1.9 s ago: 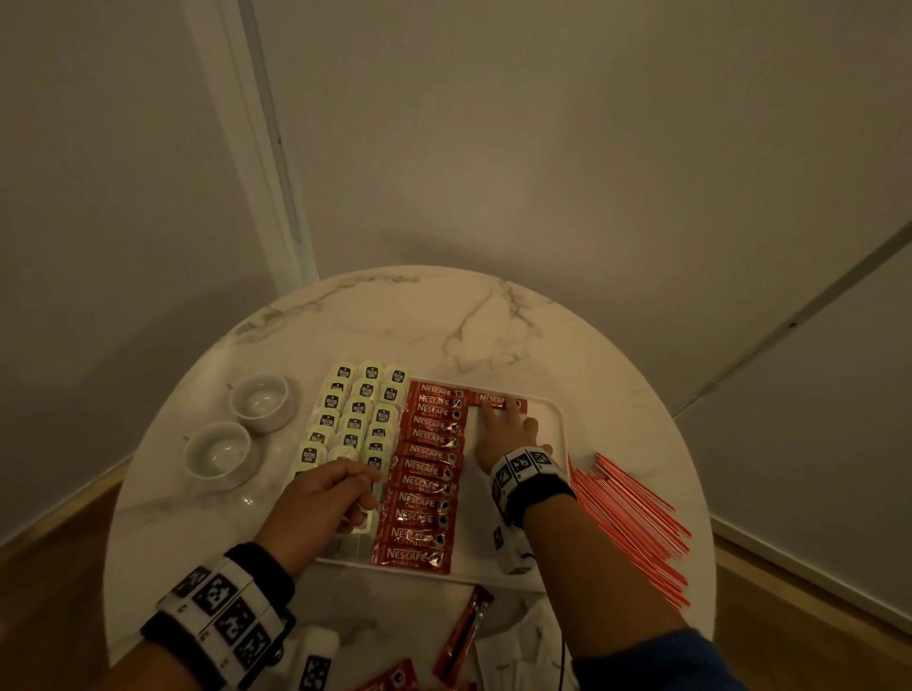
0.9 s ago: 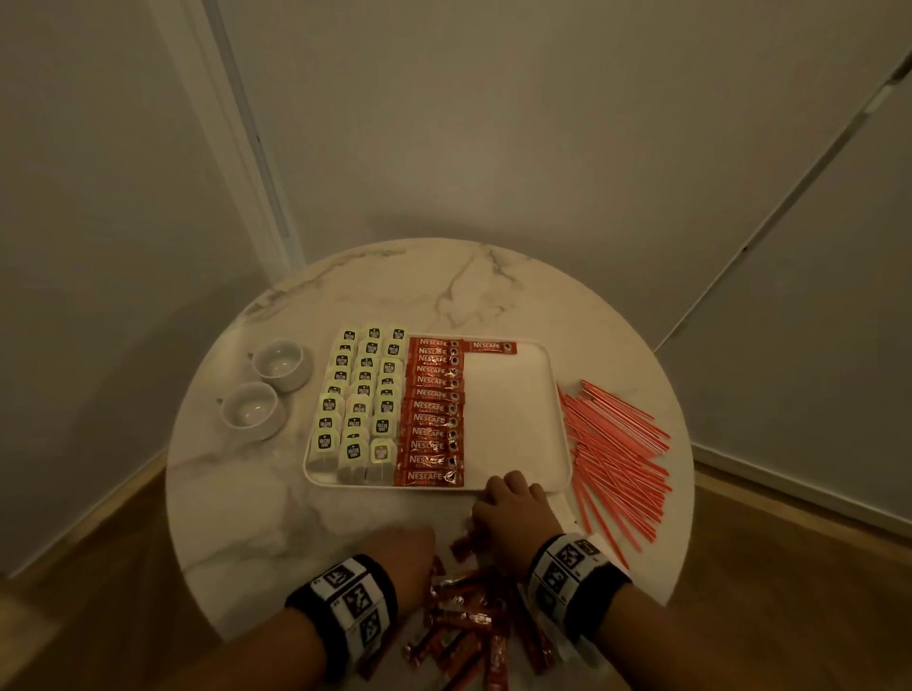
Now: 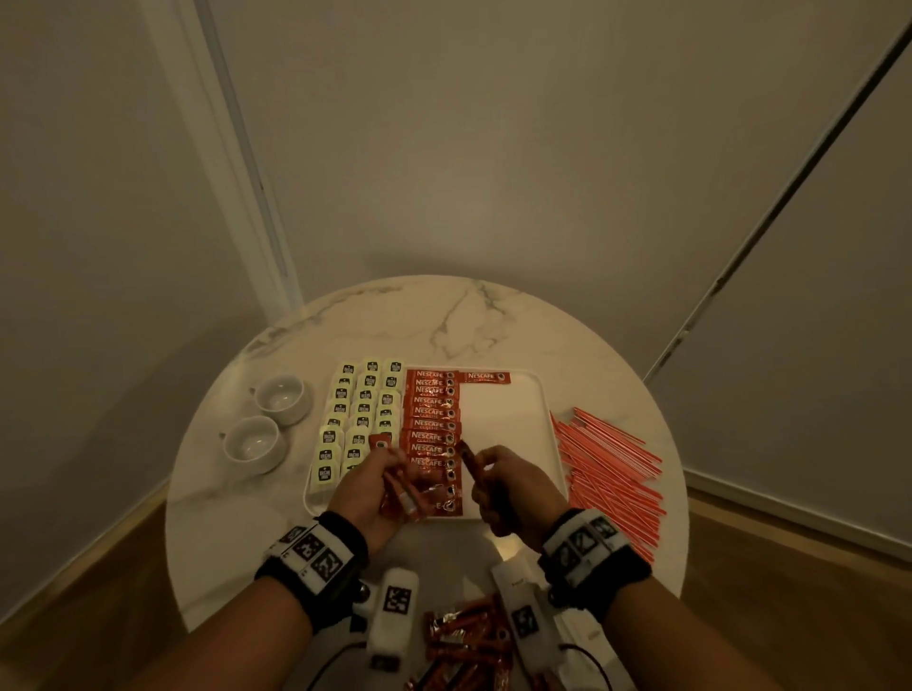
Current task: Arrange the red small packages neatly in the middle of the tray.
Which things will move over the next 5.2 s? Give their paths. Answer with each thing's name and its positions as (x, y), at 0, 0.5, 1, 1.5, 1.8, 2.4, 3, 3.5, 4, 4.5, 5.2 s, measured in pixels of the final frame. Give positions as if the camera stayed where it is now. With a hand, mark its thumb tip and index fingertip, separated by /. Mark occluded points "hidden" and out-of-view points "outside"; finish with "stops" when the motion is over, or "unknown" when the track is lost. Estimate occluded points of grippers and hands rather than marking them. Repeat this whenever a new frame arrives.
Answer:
red Nescafe sachet: (475, 467) (459, 478) (455, 476) (455, 494) (492, 445) (488, 414) (485, 409) (489, 406) (485, 387) stops
small bunch of red sachets: (396, 477) (423, 441) (416, 442) (439, 452) (443, 456) (393, 441) (389, 449) (388, 469) (379, 474) (375, 484) (372, 488)
left hand: (403, 454)/(407, 457) (461, 441)/(456, 446) (450, 438)/(448, 444) (470, 474)/(464, 476) (464, 478)/(458, 487) (413, 456)/(409, 473) (413, 461)/(408, 475) (410, 483)/(412, 492) (410, 482)/(398, 498) (403, 496)/(394, 512) (401, 498)/(393, 512)
right hand: (485, 473)/(474, 475) (456, 475)/(447, 494) (452, 459)/(443, 489) (462, 464)/(464, 463) (514, 426)/(513, 428) (514, 420)/(525, 414) (472, 430)/(481, 403) (473, 437)/(477, 407) (470, 417)/(476, 387) (464, 415)/(473, 385) (458, 423)/(466, 390)

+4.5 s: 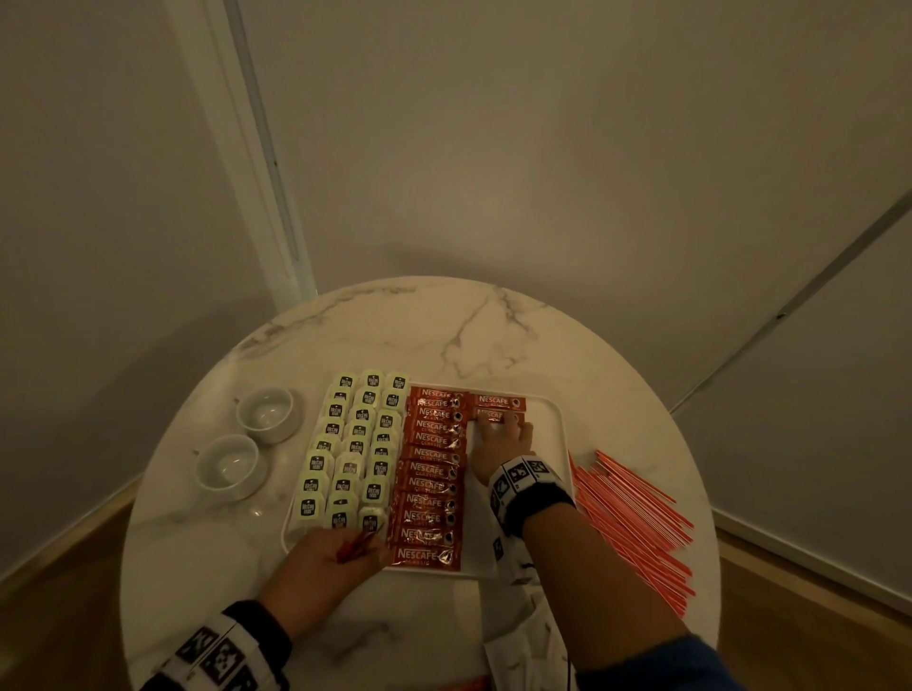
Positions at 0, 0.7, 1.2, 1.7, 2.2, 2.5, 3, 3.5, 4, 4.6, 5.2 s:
small bunch of red sachets: (356, 546) (351, 553) (367, 490) (416, 450) (414, 459) (408, 456) (418, 469) (384, 483) (363, 480) (367, 497) (362, 506)
red Nescafe sachet: hidden hidden hidden (463, 448) (467, 471) (459, 494) (460, 467) (505, 449) (502, 450) (501, 438) (498, 426)
left hand: (389, 555)/(377, 574) (386, 561)/(376, 573) (385, 505)/(405, 470) (445, 452)/(433, 426) (453, 468)/(451, 475) (439, 459)/(442, 473) (450, 475)/(455, 479) (408, 494)/(408, 511) (386, 489)/(390, 497) (389, 505)/(396, 516) (385, 515)/(391, 519)
right hand: (470, 450)/(483, 413) (462, 454)/(476, 414) (432, 458)/(429, 473) (456, 479)/(442, 474) (491, 479)/(480, 424) (460, 491)/(462, 506) (462, 476)/(456, 498) (537, 448)/(528, 456) (514, 471)/(510, 437) (492, 483)/(493, 438) (492, 468)/(487, 433)

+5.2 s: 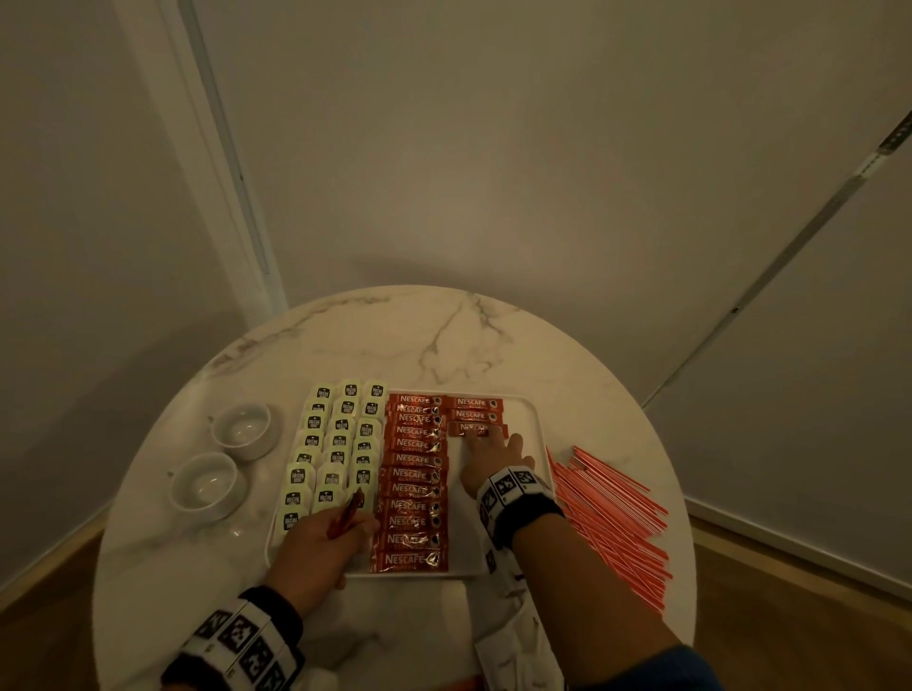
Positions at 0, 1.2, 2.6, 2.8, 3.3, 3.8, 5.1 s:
small bunch of red sachets: (346, 516) (390, 494) (390, 475) (382, 478) (363, 480) (369, 487) hidden
red Nescafe sachet: hidden (404, 472) (470, 468) (485, 454) (480, 459) (478, 442) hidden
left hand: (370, 523)/(376, 526) (404, 492)/(425, 487) (417, 473)/(420, 476) (400, 482)/(407, 491) (381, 486)/(385, 502) (382, 493)/(391, 507) (429, 466)/(431, 470)
right hand: (474, 470)/(468, 435) (421, 454)/(413, 452) (491, 466)/(482, 464) (512, 449)/(512, 448) (497, 469)/(488, 452) (482, 479)/(472, 450) (465, 455)/(463, 446)

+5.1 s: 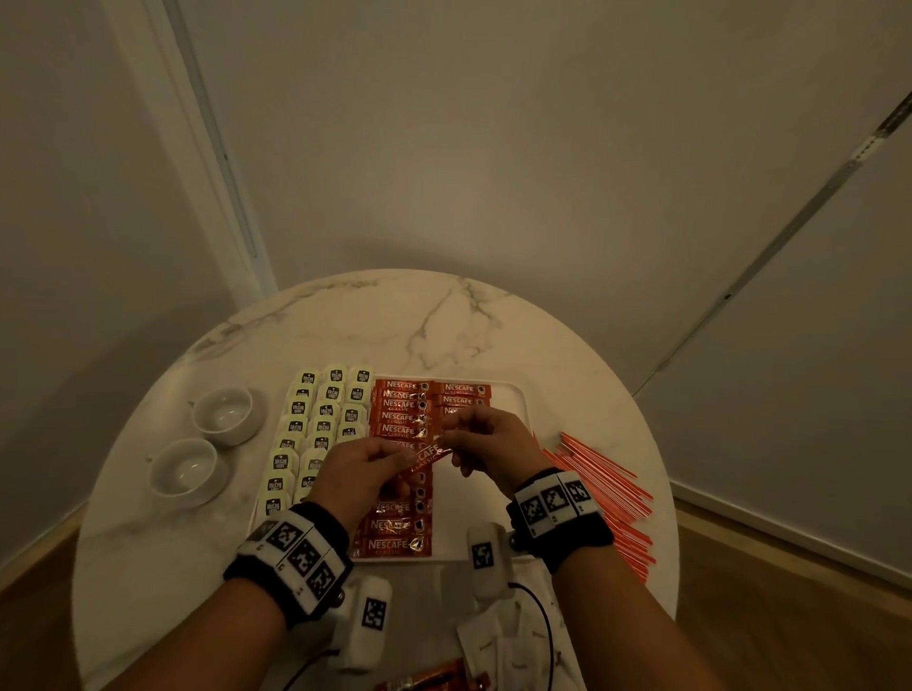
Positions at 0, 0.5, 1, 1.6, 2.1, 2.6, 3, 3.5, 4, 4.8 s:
red Nescafe sachet: (425, 456) (474, 448) (465, 442) stops
bunch of red Nescafe sachets: (430, 678) (430, 678) (430, 678) (430, 678) (430, 678) (430, 678) (430, 678) (430, 678) outside (429, 685)
left hand: (410, 452)/(413, 456) (398, 464)/(404, 469) (384, 472)/(395, 472) (379, 482)/(392, 480) (377, 492)/(389, 490) (374, 495)/(387, 493) (372, 496)/(385, 494) (379, 510)/(391, 506) outside/(451, 649) (434, 634)/(438, 607)
right hand: (447, 441)/(446, 432) (510, 446)/(497, 437) (492, 438)/(492, 433) (479, 435)/(486, 433) (480, 440)/(486, 430) (484, 438)/(483, 423) (485, 437)/(482, 423) (478, 444)/(501, 423) outside (462, 681)/(469, 651)

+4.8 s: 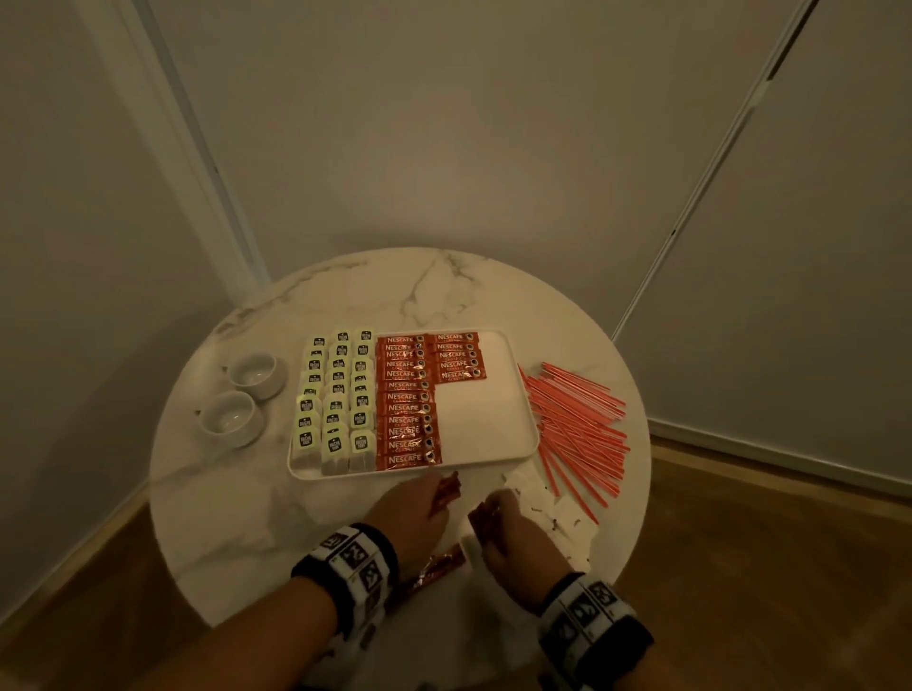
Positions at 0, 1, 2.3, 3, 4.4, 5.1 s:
bunch of red Nescafe sachets: (445, 493) (369, 420) (326, 397) (329, 409) (343, 408) (373, 371)
red Nescafe sachet: (483, 521) (424, 420) (449, 392) (467, 389) (455, 372) (455, 371)
left hand: (449, 502)/(450, 486) (407, 416)/(410, 422) (360, 417)/(357, 436) (355, 431)/(354, 441) (362, 425)/(373, 415) (402, 397)/(408, 378)
right hand: (475, 530)/(479, 511) (408, 435)/(406, 434) (472, 396)/(465, 392) (483, 413)/(464, 392) (453, 392)/(445, 384) (412, 408)/(414, 394)

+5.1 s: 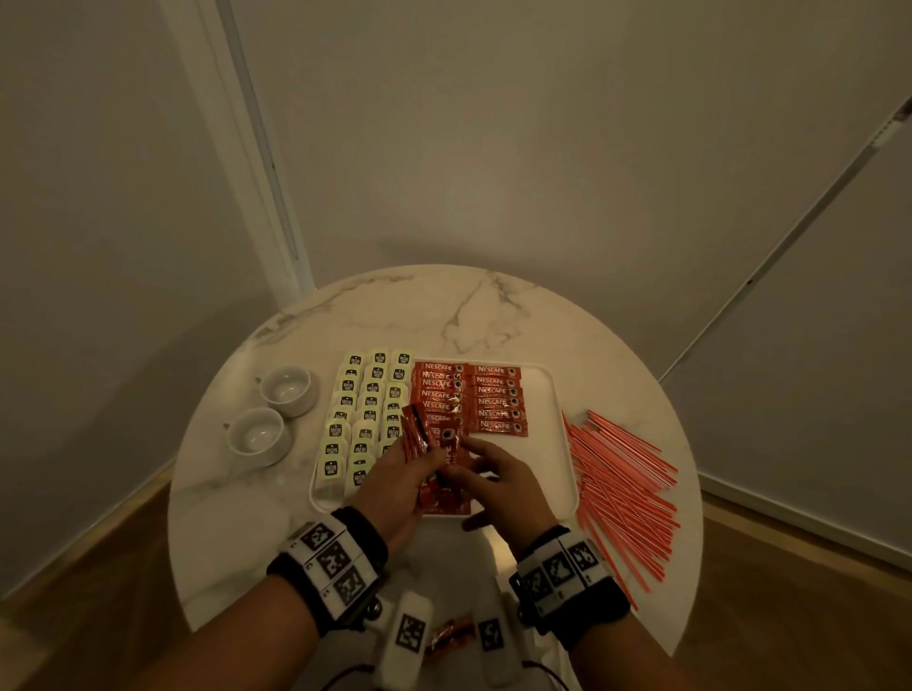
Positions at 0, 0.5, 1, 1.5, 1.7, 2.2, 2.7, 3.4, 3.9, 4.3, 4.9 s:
bunch of red Nescafe sachets: (419, 439) (393, 439) (393, 454) (369, 436) (358, 435) (354, 444) (388, 442) (384, 431) (392, 449) (377, 468) (337, 454)
red Nescafe sachet: (449, 446) (457, 449) (443, 476) (434, 446) (441, 432) stops
red Nescafe sachet: hidden hidden hidden hidden hidden hidden hidden (423, 420) (422, 457) (436, 472) (439, 448)
left hand: (441, 449)/(448, 427) (427, 439)/(431, 431) (425, 483)/(417, 478) (394, 445)/(397, 447) (382, 445)/(386, 440) (380, 456)/(382, 451) (400, 433)/(417, 445) (414, 426)/(425, 432) (427, 455)/(425, 461) (412, 470)/(415, 466) (366, 448)/(372, 451)
right hand: (450, 463)/(452, 444) (473, 439)/(469, 439) (470, 463)/(463, 475) (467, 439)/(458, 438) (473, 433)/(463, 430) (466, 430)/(462, 428) (439, 419)/(434, 421) (439, 457)/(434, 449) (425, 489)/(425, 490) (461, 475)/(459, 485) (470, 446)/(465, 456)

